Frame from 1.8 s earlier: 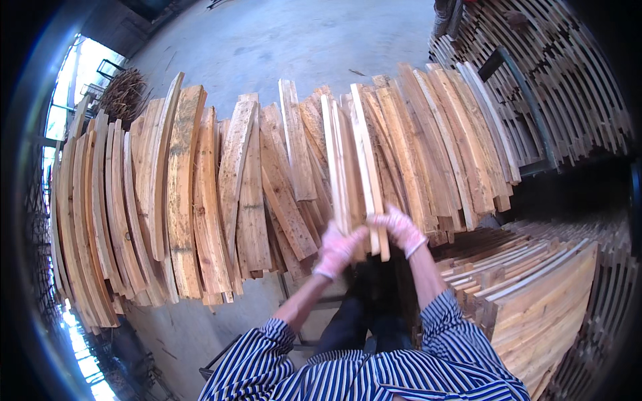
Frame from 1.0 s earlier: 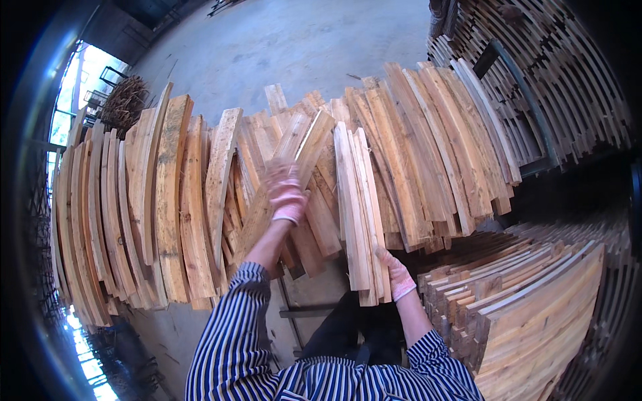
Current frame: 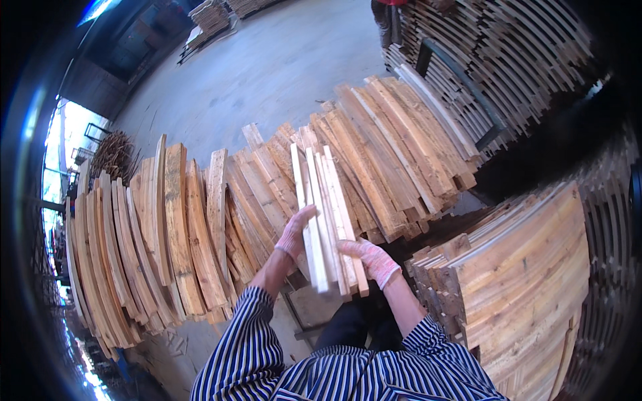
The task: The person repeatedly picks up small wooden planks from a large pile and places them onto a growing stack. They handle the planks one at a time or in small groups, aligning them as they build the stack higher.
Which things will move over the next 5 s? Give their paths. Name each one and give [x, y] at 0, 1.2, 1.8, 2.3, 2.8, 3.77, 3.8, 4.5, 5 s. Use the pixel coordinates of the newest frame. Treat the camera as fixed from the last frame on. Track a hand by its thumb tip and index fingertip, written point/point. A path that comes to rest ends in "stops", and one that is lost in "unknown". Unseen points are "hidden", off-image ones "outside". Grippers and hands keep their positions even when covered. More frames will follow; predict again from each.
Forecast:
bundle of pale wooden planks: [327, 221] [595, 308] [540, 317] [535, 307] [537, 311] [538, 351] [535, 353] [534, 367] hidden
left hand: [307, 207]/[319, 208] [613, 260]/[614, 265] [574, 297]/[563, 303] [567, 289]/[558, 288] [567, 297]/[560, 294] [566, 345]/[558, 344] [564, 344]/[556, 345] [568, 350]/[556, 358] outside/[531, 393]
right hand: [341, 244]/[336, 240] [584, 347]/[602, 314] [535, 387]/[544, 393] [541, 349]/[549, 349] [546, 348]/[547, 348] [547, 380]/[554, 376] [544, 382]/[550, 379] [529, 394]/[536, 391] outside/[543, 398]

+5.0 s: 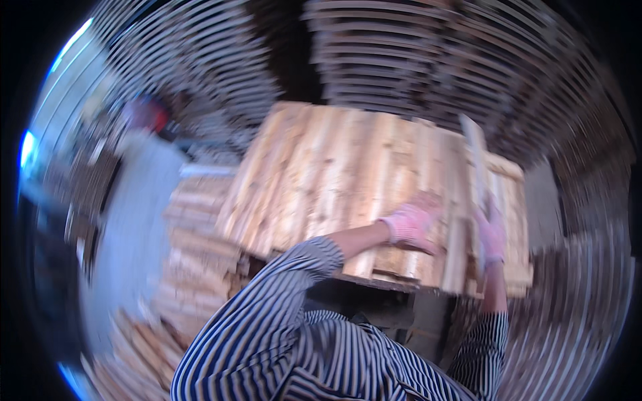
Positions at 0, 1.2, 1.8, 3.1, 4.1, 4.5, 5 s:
bundle of tan wooden planks: hidden [198, 300] [196, 293] [193, 300] [229, 311] [175, 260] [185, 123]
left hand: [441, 254]/[442, 211] [233, 318]/[236, 318] [225, 306]/[228, 314] [220, 330]/[229, 321] [226, 319]/[234, 316] [190, 282]/[192, 276] [200, 169]/[200, 138]
right hand: [477, 208]/[486, 195] [224, 302]/[219, 282] [213, 299]/[216, 289] [209, 316]/[208, 293] [236, 317]/[244, 304] [203, 287]/[204, 252] [212, 167]/[223, 98]

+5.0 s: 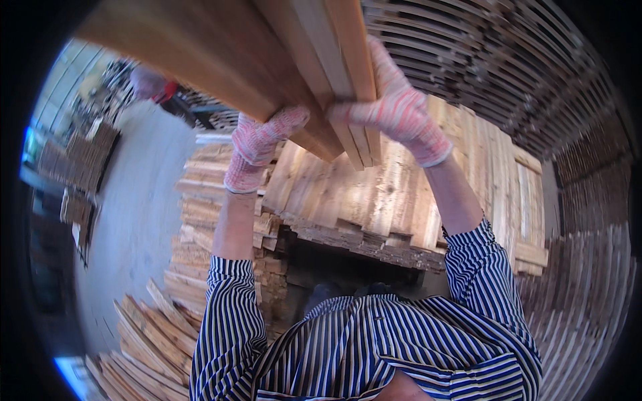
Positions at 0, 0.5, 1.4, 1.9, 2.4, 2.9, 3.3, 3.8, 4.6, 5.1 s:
bundle of tan wooden planks: [286, 60] [434, 122] [492, 202] [504, 204] [507, 203] [496, 210] [504, 213] hidden hidden hidden
narrow wooden plank: hidden hidden hidden hidden hidden hidden hidden [503, 306] [514, 291] [442, 112]
left hand: [298, 118]/[290, 84] [402, 84]/[417, 80] [501, 164]/[502, 168] [516, 170]/[517, 180] [506, 156]/[507, 174] [501, 168]/[504, 182] [517, 175]/[515, 184] [541, 251]/[551, 233] [560, 228]/[559, 216] [436, 205]/[432, 176]
right hand: [326, 117]/[342, 44] [448, 140]/[482, 116] [533, 204]/[538, 201] [534, 206]/[537, 194] [519, 194]/[524, 187] [547, 224]/[550, 217] [532, 203]/[539, 193] [514, 323]/[520, 317] [530, 289]/[531, 298] [453, 135]/[451, 114]

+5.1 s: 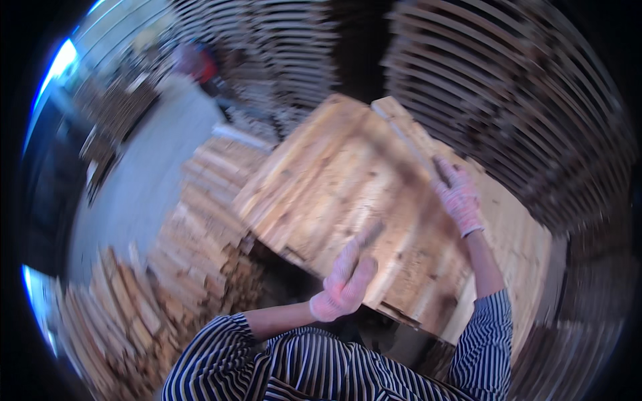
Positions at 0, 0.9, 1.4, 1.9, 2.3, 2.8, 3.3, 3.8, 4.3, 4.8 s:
narrow wooden plank: [426, 155] [385, 122] hidden hidden hidden hidden hidden hidden hidden hidden
small bundle of wooden planks: hidden hidden hidden [155, 284] [158, 280] [159, 268] [174, 239] [197, 235] [193, 243] [174, 221]
pair of thin wooden planks: hidden hidden hidden hidden hidden [143, 263] [178, 241] [185, 241] hidden hidden
left hand: [369, 260]/[373, 228] [205, 289]/[189, 285] [158, 312]/[131, 314] [149, 299]/[137, 303] [161, 291]/[163, 293] [166, 288]/[149, 286] [197, 253]/[181, 257] [196, 238]/[189, 243] [201, 236]/[212, 237] [176, 217]/[184, 222]
right hand: [434, 183]/[438, 159] [400, 134]/[399, 118] [159, 228]/[142, 218] [156, 295]/[166, 301] [156, 286]/[163, 291] [156, 268]/[161, 272] [185, 253]/[192, 256] [213, 255]/[218, 252] [205, 248]/[210, 244] [199, 235]/[210, 208]

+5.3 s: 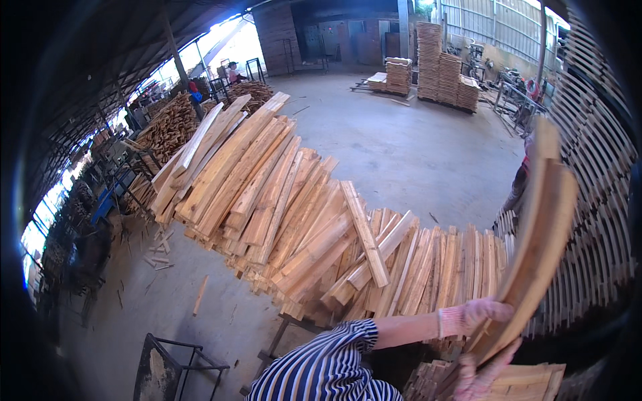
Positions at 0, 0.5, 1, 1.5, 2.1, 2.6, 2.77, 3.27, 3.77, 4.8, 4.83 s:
small bundle of wooden planks: [524, 261] [548, 366] outside outside outside outside outside outside outside hidden hidden
left hand: [498, 312]/[512, 305] [498, 387]/[528, 347] outside [472, 394]/[499, 391] outside unknown

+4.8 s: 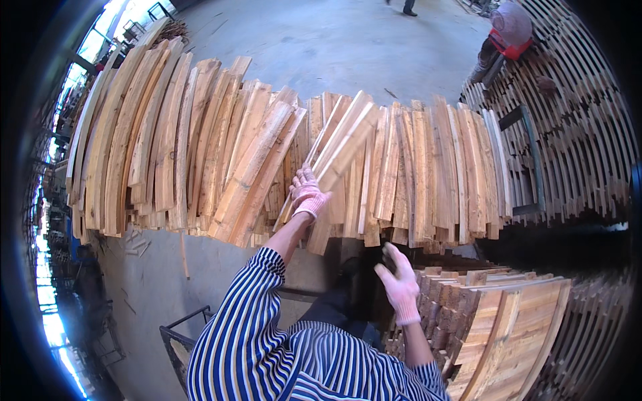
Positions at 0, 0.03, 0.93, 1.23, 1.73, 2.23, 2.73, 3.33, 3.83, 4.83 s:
bundle of mixed wooden planks: [333, 155] [339, 156] [349, 205] [332, 208] [273, 165] [324, 193] [374, 184] [518, 209] [590, 327] [570, 380]
wide reddish wooden planks: [256, 172] [256, 172] [256, 172] [256, 172] [241, 145] [172, 129] [172, 129] hidden hidden hidden
left hand: [329, 193]/[302, 167] [330, 192]/[301, 167] [341, 215]/[342, 214] [325, 233]/[318, 212] [270, 183]/[233, 175] [316, 208]/[312, 208] [354, 203]/[355, 184] [472, 288]/[464, 192] [554, 322]/[580, 241] [574, 381]/[592, 357]
right hand: [379, 273]/[391, 249] [373, 262]/[384, 239] [345, 247]/[348, 235] [317, 269]/[333, 241] [266, 189]/[279, 196] [341, 218]/[331, 218] [377, 246]/[381, 229] [463, 299]/[532, 263] unknown

